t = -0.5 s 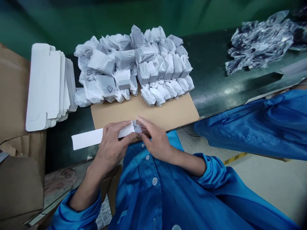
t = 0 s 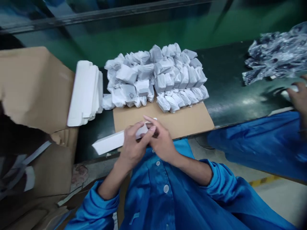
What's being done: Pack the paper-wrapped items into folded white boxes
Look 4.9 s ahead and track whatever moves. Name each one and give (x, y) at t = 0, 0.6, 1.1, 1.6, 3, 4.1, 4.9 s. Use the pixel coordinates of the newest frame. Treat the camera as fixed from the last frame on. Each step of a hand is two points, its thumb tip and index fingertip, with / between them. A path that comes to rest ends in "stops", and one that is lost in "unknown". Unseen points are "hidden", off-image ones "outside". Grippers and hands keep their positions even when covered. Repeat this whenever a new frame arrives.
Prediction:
white folding box: (121, 139) (223, 93) (227, 89) (227, 89) hidden hidden hidden
white folding box: (78, 93) (80, 86) (143, 136) (160, 141) (142, 145) (143, 153) (112, 135)
left hand: (146, 135)/(154, 128) (87, 104)/(85, 103) (126, 152)/(94, 136) (137, 145)/(137, 140) (150, 145)/(141, 129) (151, 146)/(135, 122) (123, 141)/(103, 127)
right hand: (143, 133)/(142, 116) (220, 74)/(217, 69) (157, 134)/(156, 133) (163, 149)/(154, 128) (157, 121)/(150, 118) (145, 139)/(141, 141) (116, 128)/(116, 126)

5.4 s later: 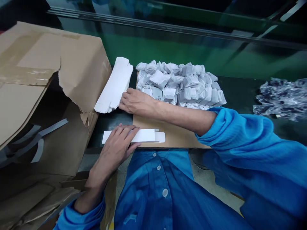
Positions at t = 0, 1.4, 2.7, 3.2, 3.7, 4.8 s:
white folding box: (133, 135) (135, 134) (258, 123) (258, 123) (258, 123) hidden
white folding box: (113, 85) (113, 85) (117, 80) (162, 99) (176, 143) (171, 142)
paper-wrapped item: (128, 102) (172, 128) hidden hidden hidden hidden
left hand: (139, 142)/(140, 128) (146, 140)/(156, 143) (120, 99)/(118, 92) (164, 142)/(163, 125) (156, 139)/(154, 136) (175, 143)/(170, 121)
right hand: (123, 104)/(125, 106) (175, 134)/(174, 125) unknown

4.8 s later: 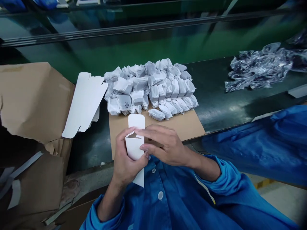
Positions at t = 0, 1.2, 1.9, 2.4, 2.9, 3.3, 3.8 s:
white folding box: (136, 149) (141, 150) (141, 152) (141, 151) (148, 158) (139, 157) (128, 146)
left hand: (146, 146)/(133, 127) (148, 152)/(139, 133) (150, 153)/(134, 126) (149, 152)/(133, 128) (154, 161)/(140, 133) (151, 159)/(128, 138) (128, 143)/(109, 130)
right hand: (142, 147)/(134, 129) (147, 139)/(144, 131) (144, 142)/(143, 139) (144, 144)/(141, 142) (150, 163)/(146, 154) (148, 174)/(152, 137) (140, 146)/(134, 144)

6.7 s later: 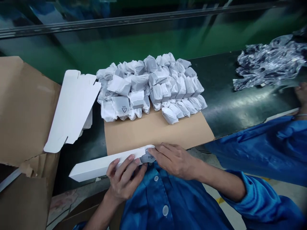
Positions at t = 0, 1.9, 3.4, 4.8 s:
white folding box: (111, 164) (241, 107) hidden hidden
white folding box: (81, 109) (28, 89) (127, 147) (143, 160)
left hand: (139, 164)/(147, 166) (54, 123)/(46, 109) (155, 160)/(107, 137) (153, 166)/(130, 137)
right hand: (156, 159)/(149, 151) (208, 91)/(205, 71) (148, 167)/(143, 140) (168, 125)/(158, 112)

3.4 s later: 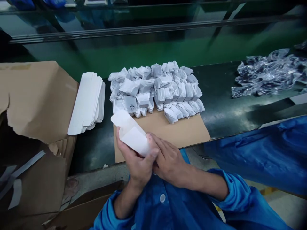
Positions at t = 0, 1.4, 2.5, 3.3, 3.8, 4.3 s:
white folding box: (134, 136) (145, 148) (148, 150) (148, 155) (134, 149) (129, 151)
paper-wrapped item: (171, 116) (171, 116) (171, 116) (171, 116) (170, 116) (162, 128)
left hand: (155, 148)/(118, 127) (154, 155)/(136, 130) (153, 155)/(139, 131) (154, 158)/(139, 133) (133, 138)/(116, 128) (131, 151)/(116, 133)
right hand: (149, 155)/(147, 132) (167, 119)/(161, 110) (152, 146)/(148, 137) (155, 150)/(150, 147) (161, 123)/(159, 110) (162, 126)/(163, 119)

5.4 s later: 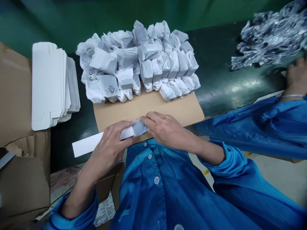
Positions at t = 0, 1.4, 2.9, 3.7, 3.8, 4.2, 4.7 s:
white folding box: (103, 141) (227, 85) (227, 85) (227, 85) (227, 85) hidden hidden
white folding box: (43, 86) (46, 81) (153, 128) (119, 137) (119, 140) (123, 143) (124, 144)
left hand: (126, 141)/(137, 140) (65, 105)/(64, 100) (125, 135)/(127, 129) (130, 131)/(108, 115) (132, 135)/(112, 120) (135, 139)/(121, 126) (136, 138)/(107, 121)
right hand: (149, 129)/(142, 125) (228, 51)/(236, 32) (152, 136)/(143, 119) (129, 139)/(121, 118) (127, 136)/(119, 123) (129, 124)/(127, 118) (115, 133)/(118, 128)

